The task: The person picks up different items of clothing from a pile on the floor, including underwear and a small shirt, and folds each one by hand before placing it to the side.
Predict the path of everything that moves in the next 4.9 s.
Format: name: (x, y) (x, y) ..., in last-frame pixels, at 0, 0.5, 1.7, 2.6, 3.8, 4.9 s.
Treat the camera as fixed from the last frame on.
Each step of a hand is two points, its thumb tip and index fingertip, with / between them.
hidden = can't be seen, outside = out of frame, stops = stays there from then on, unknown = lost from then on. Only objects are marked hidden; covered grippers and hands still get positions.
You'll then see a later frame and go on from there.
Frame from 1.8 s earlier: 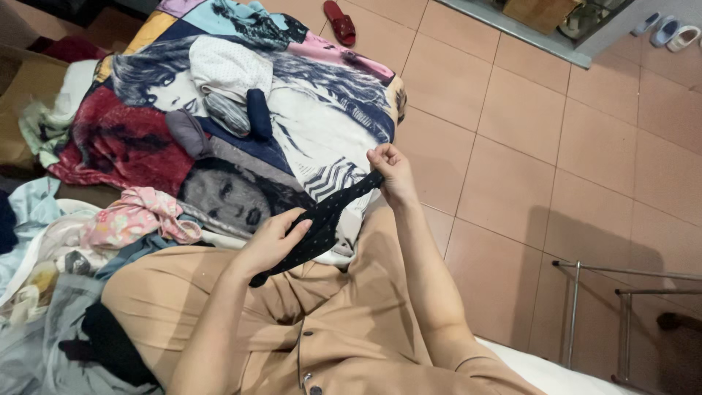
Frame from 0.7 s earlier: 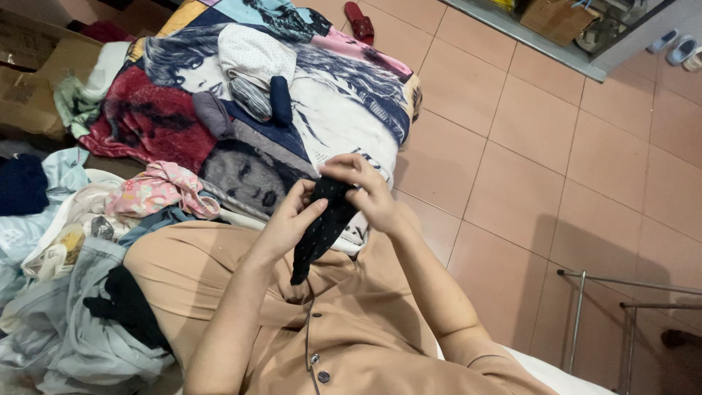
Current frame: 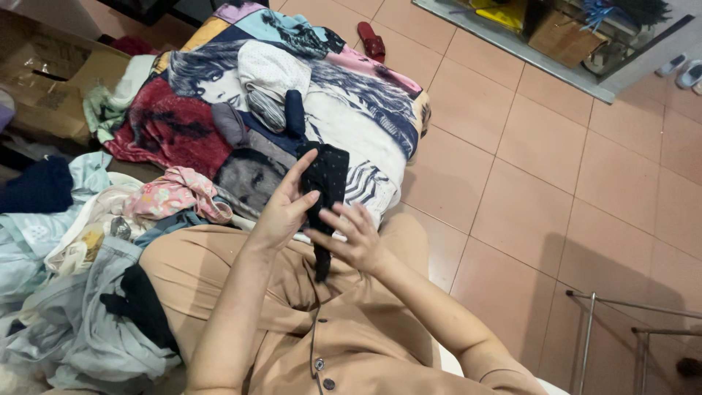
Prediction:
black dotted underwear: (326, 187) (328, 182) (304, 195) (336, 212) (329, 214) (300, 202)
left hand: (318, 194)/(317, 153) (326, 210)/(313, 157) (291, 189)/(310, 187) (323, 210)/(329, 205) (339, 214)/(323, 197) (296, 188)/(288, 187)
right hand: (326, 234)/(311, 231) (324, 206)/(338, 189) (309, 209)/(302, 186) (336, 217)/(327, 193) (335, 248)/(321, 219) (305, 221)/(305, 188)

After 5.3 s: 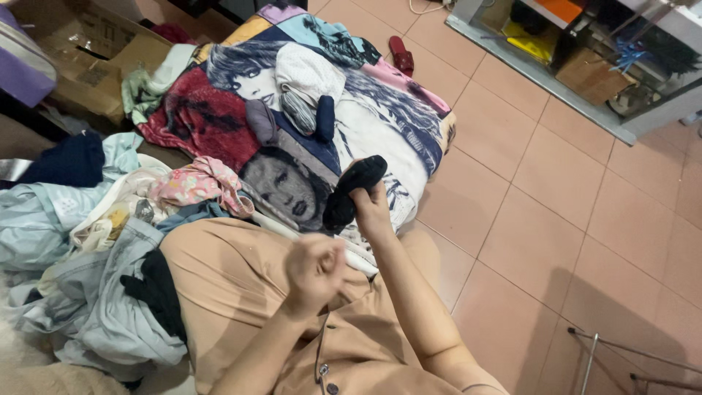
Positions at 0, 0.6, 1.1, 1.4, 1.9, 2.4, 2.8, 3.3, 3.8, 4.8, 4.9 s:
black dotted underwear: (353, 189) (295, 180) (282, 125) stops
pink floral underwear: (203, 185) (203, 185) (197, 183) (211, 176) (385, 243) (403, 225) (382, 221) (369, 211) (379, 197) (401, 249) (403, 248)
left hand: (343, 235)/(335, 230) (296, 201)/(290, 204) (248, 192)/(238, 195) (256, 174)/(234, 166) (360, 198)/(383, 215) (379, 198)/(383, 222) (291, 172)/(290, 190) (307, 182)/(278, 185) (294, 195)/(295, 188) (356, 242)/(348, 202) (350, 252)/(347, 222)
right hand: (354, 194)/(352, 173) (295, 185)/(302, 166) (275, 181)/(271, 166) (271, 202)/(270, 197) (376, 189)/(388, 201) (431, 193)/(437, 207) (450, 181)/(452, 202) (443, 206)/(450, 199) (458, 169)/(461, 160) (433, 211)/(420, 199) (442, 201)/(433, 190)

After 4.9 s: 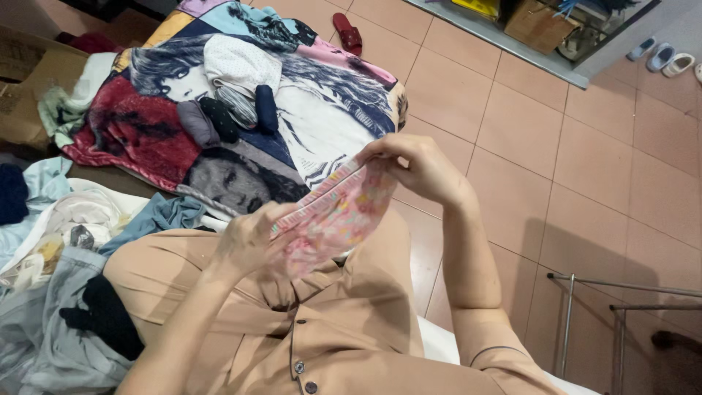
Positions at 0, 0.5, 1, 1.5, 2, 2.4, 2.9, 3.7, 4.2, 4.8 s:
pink floral underwear: (335, 217) (304, 204) (296, 196) (302, 176) (305, 188) (301, 191) (303, 183) stops
left hand: (299, 233)/(289, 204) (250, 227)/(239, 212) (223, 169)/(214, 166) (247, 220)/(254, 215) (278, 183)/(270, 183) (297, 173)/(288, 152) (292, 179)/(284, 158) (281, 232)/(286, 225) (275, 226)/(276, 220) (277, 224)/(281, 214)
right hand: (376, 166)/(364, 157) (383, 159)/(378, 156) (370, 138)/(374, 128) (367, 200)/(362, 197) (333, 177)/(336, 176) (313, 140)/(313, 139) (321, 154)/(322, 144) (334, 230)/(331, 223) (342, 219)/(338, 211) (322, 227)/(318, 212)

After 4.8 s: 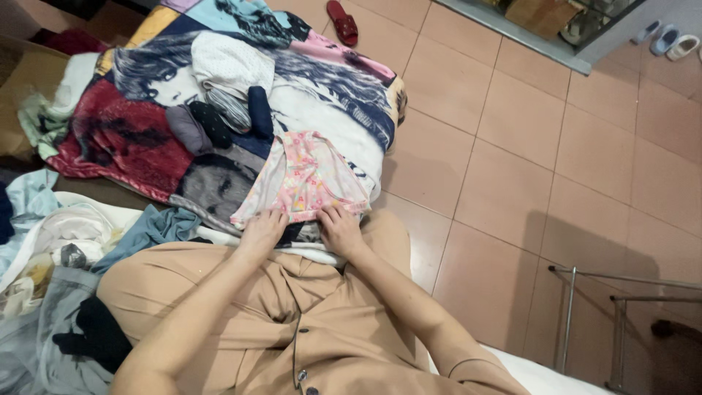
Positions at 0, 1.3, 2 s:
pink floral underwear: (304, 182) (303, 176) (303, 167)
left hand: (278, 227)/(282, 216) (273, 209)/(271, 205) (299, 210)/(291, 181)
right hand: (325, 228)/(320, 214) (345, 199)/(347, 179) (312, 196)/(312, 173)

